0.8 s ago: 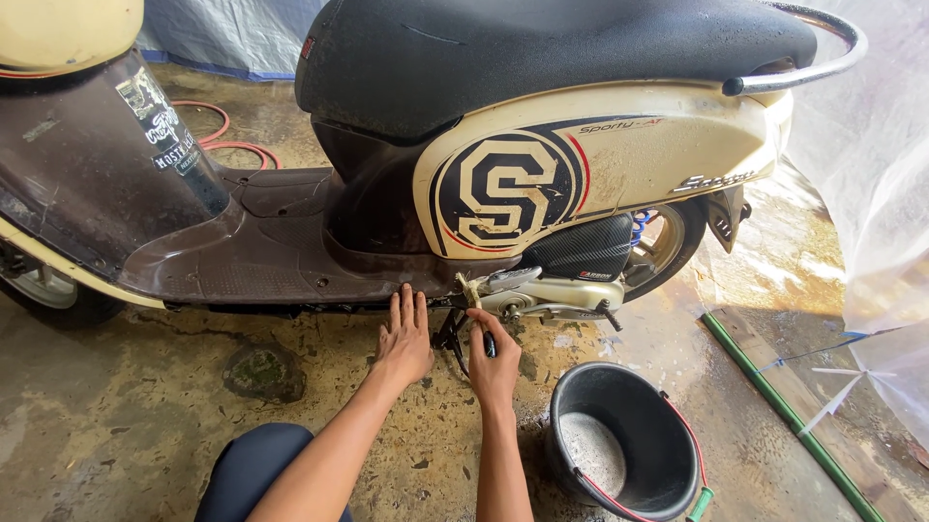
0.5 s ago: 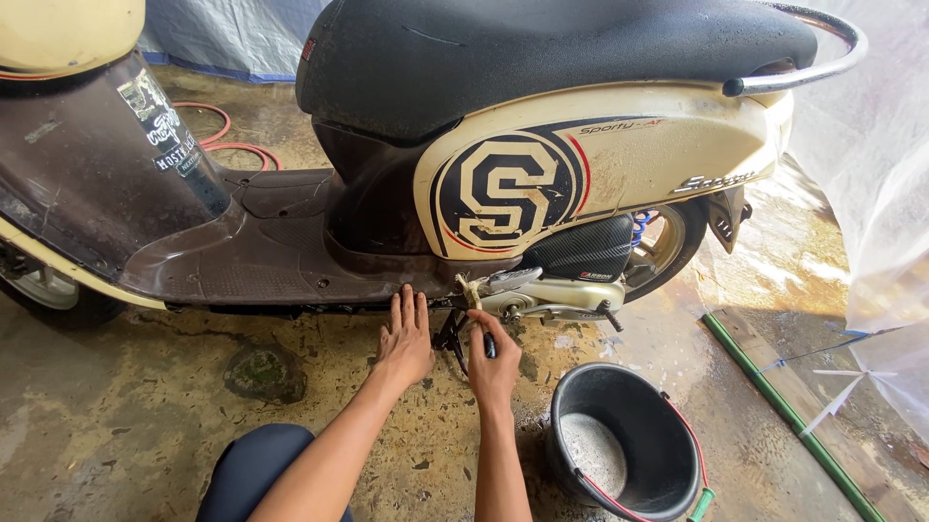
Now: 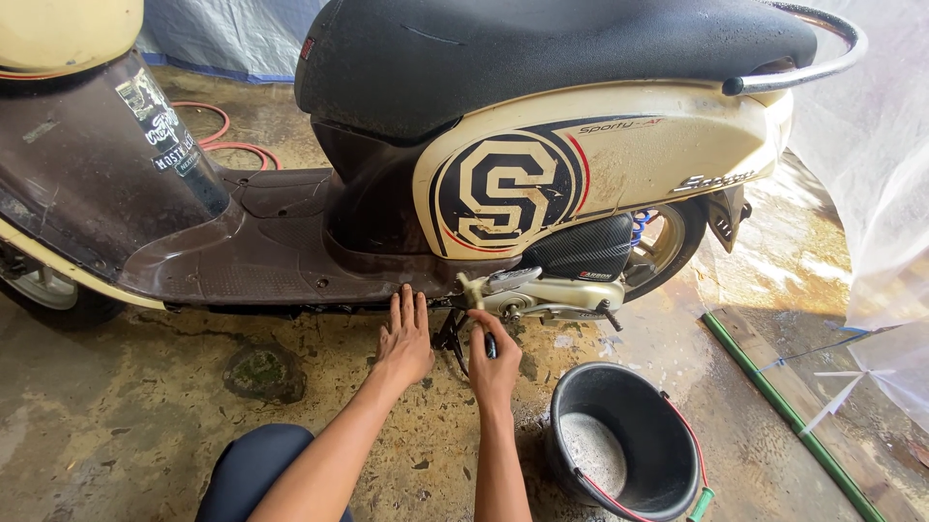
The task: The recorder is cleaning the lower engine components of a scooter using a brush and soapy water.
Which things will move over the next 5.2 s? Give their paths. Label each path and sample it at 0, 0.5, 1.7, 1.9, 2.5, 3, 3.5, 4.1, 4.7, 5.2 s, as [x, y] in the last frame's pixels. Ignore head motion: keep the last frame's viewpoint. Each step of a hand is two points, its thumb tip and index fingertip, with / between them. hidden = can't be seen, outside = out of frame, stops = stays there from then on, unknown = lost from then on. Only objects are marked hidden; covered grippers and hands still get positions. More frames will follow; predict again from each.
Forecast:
cleaning brush with black handle: [479, 310] [488, 312] [478, 310] [489, 311] [486, 311] [490, 310] [491, 313] [492, 312] [503, 314] [515, 311]
right hand: [478, 325]/[469, 312] [484, 326]/[477, 310] [475, 328]/[467, 315] [488, 323]/[481, 310] [486, 321]/[476, 312] [489, 320]/[480, 312] [490, 321]/[482, 312] [490, 321]/[484, 310] [506, 323]/[500, 315] [514, 321]/[508, 313]

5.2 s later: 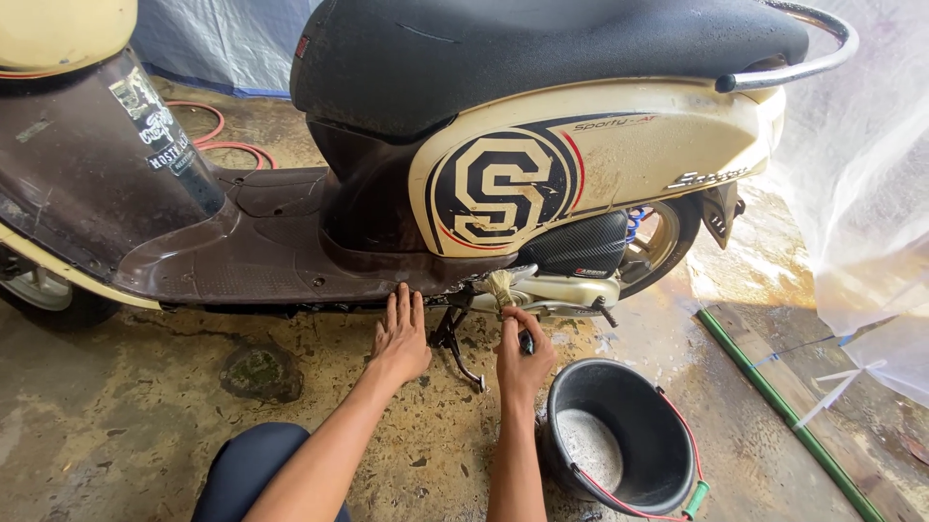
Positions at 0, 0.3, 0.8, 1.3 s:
cleaning brush with black handle: [511, 309] [523, 305] [533, 306] [532, 325]
left hand: [422, 349]/[414, 297] [423, 350]/[414, 297] [442, 341]/[437, 289] [442, 340]/[443, 292]
right hand: [510, 319]/[503, 310] [520, 315]/[516, 303] [530, 315]/[527, 302] [523, 327]/[518, 320]

